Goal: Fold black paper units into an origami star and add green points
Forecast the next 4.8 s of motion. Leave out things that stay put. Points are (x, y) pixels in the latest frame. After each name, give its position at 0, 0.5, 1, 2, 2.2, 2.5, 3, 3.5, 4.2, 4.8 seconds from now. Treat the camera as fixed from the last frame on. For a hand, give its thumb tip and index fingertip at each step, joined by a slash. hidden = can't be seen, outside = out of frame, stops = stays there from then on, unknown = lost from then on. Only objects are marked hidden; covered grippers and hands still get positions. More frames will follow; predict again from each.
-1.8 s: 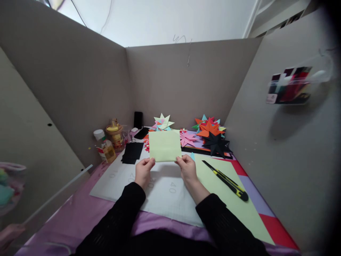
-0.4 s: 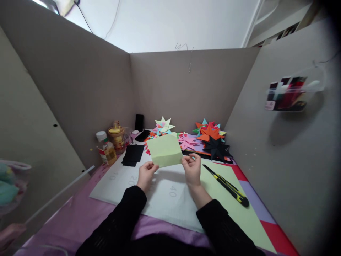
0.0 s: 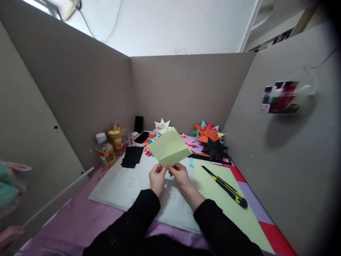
light green paper sheet: (169, 148) (166, 154) (167, 168) (167, 160) (167, 162) (169, 154) (168, 162) (169, 157) (171, 159) (173, 163)
black paper strip: (132, 156) (132, 156) (135, 154) (164, 170) (166, 173) (169, 165) (168, 169) (168, 168) (167, 170) (128, 153)
left hand: (168, 165)/(166, 166) (160, 169)/(157, 169) (139, 159)/(135, 157) (156, 168)/(154, 165) (158, 170)/(155, 167) (160, 167)/(155, 158) (163, 171)/(162, 162) (159, 168)/(158, 163) (156, 165)/(156, 164) (123, 158)/(122, 153)
right hand: (167, 166)/(170, 170) (186, 154)/(184, 158) (177, 173)/(176, 165) (177, 167)/(176, 168) (175, 168)/(176, 169) (178, 166)/(177, 161) (175, 168)/(174, 161) (176, 167)/(175, 162) (180, 161)/(178, 162) (182, 164)/(182, 164)

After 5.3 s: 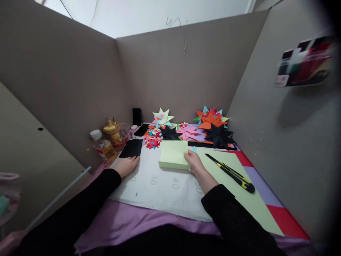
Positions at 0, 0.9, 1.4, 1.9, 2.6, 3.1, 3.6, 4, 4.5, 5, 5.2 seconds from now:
light green paper sheet: (174, 154) (173, 154) (173, 155) (172, 154) (172, 155) (173, 149) (171, 152) (168, 149) (169, 145) (168, 154) (170, 147)
black paper strip: hidden hidden hidden (140, 150) (134, 141) (170, 157) (170, 162) (168, 157) (168, 154) hidden hidden
pile of black paper strips: (131, 150) (140, 162) (140, 162) (141, 161) (132, 152) stops
left hand: (137, 160)/(138, 158) (121, 155)/(118, 153) (122, 154)/(118, 148) (139, 160)/(143, 155) (135, 138)/(133, 135) (166, 154)/(174, 150) (158, 161)/(151, 144) (161, 155)/(161, 149) (162, 157)/(161, 153) (155, 154)/(159, 152) (159, 157)/(161, 151)
right hand: (183, 154)/(183, 154) (182, 154)/(181, 153) (182, 154)/(181, 153) (182, 154)/(181, 153) (181, 154)/(181, 154) (180, 151)/(178, 152) (181, 150)/(180, 150) (176, 157)/(178, 150) (176, 158)/(176, 149) (179, 155)/(179, 151) (178, 153)/(179, 151)

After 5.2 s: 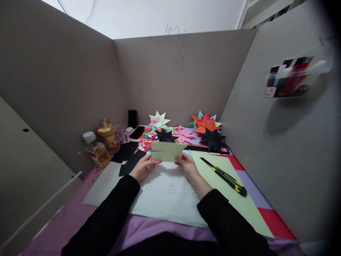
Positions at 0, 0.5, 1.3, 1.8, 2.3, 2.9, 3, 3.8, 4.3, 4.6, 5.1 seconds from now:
light green paper sheet: (167, 151) (165, 153) (178, 143) (168, 152) (166, 154) (168, 154) (169, 154) (156, 142) (154, 150) (159, 158) (149, 164)
pile of black paper strips: (128, 156) (128, 156) (124, 152) (122, 158) stops
left hand: (156, 161)/(158, 156) (160, 161)/(159, 153) (133, 159)/(135, 155) (155, 161)/(152, 154) (153, 161)/(152, 161) (152, 164)/(151, 166) (153, 164)/(150, 161) (158, 159)/(155, 156) (158, 167)/(155, 165) (156, 172)/(156, 169) (142, 174)/(142, 168)
right hand: (176, 157)/(176, 156) (171, 160)/(172, 155) (180, 154)/(183, 151) (175, 159)/(175, 156) (174, 161)/(174, 158) (174, 160)/(175, 158) (174, 160)/(175, 158) (161, 161)/(163, 156) (168, 157)/(172, 163) (173, 159)/(173, 166) (162, 176)/(158, 171)

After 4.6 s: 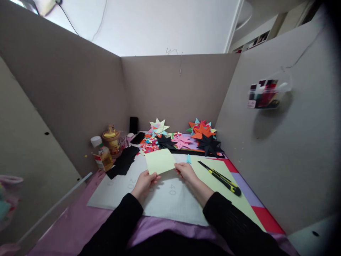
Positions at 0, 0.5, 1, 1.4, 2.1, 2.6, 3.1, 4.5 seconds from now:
light green paper sheet: (160, 161) (152, 166) (156, 159) (158, 153) (156, 154) (156, 155) (157, 157) (156, 158)
yellow and black utility knife: (222, 179) (222, 179) (222, 179) (215, 173) (177, 160) (183, 166) (185, 168) (184, 169)
left hand: (158, 174)/(157, 172) (144, 177)/(144, 172) (158, 178)/(159, 168) (160, 176)/(160, 161) (159, 178)/(160, 167) (159, 173)/(164, 165) (159, 172)/(163, 165) (160, 172)/(167, 166)
right hand: (173, 163)/(174, 169) (163, 179)/(159, 174) (182, 178)/(177, 165) (217, 179)/(216, 173) (180, 163)/(176, 161) (184, 169)/(178, 168) (187, 169)/(181, 169) (184, 171)/(179, 170)

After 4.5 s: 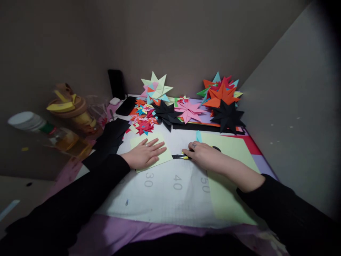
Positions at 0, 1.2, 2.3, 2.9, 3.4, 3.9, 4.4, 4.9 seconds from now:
light green paper sheet: (151, 151) (150, 152) (148, 155) (149, 153) (155, 159) stops
light green paper sheet: hidden hidden hidden hidden hidden (147, 152) (150, 154) (171, 133)
light green paper strip: hidden hidden hidden (154, 143) (112, 141) (98, 145) stops
yellow and black utility knife: (192, 155) (187, 161) (153, 184) (216, 150) (210, 152) (220, 157) stops
left hand: (158, 158)/(167, 149) (158, 160)/(167, 150) (158, 161)/(167, 150) (151, 170)/(148, 150) (109, 144)/(105, 132) (138, 168)/(145, 167) (133, 163)/(119, 143) (140, 149)/(137, 142)
right hand: (191, 155)/(183, 153) (187, 162)/(179, 157) (153, 186)/(148, 183) (216, 153)/(210, 146) (202, 155)/(194, 148) (161, 149)/(163, 150) (160, 164)/(159, 162) (180, 138)/(180, 137)

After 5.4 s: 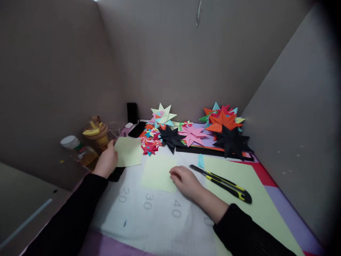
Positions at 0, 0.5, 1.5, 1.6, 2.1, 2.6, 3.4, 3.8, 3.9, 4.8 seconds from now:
light green paper sheet: (158, 173) (159, 176) (163, 156) (166, 158) (165, 160) (173, 151) (171, 156) stops
left hand: (117, 152)/(114, 140) (152, 173)/(154, 158) (155, 159)/(158, 156) (157, 162)/(161, 159) (160, 161)/(163, 160) (157, 158)/(160, 156) (163, 165)/(159, 171) (163, 165)/(156, 171) (163, 165)/(156, 171) (160, 162)/(156, 165)
right hand: (173, 177)/(170, 175) (170, 210)/(161, 183) (195, 163)/(190, 146) (186, 170)/(174, 163) (180, 178)/(175, 177) (186, 161)/(190, 167) (186, 162)/(193, 168) (186, 161)/(193, 167) (186, 161)/(193, 167) (188, 160)/(195, 159)

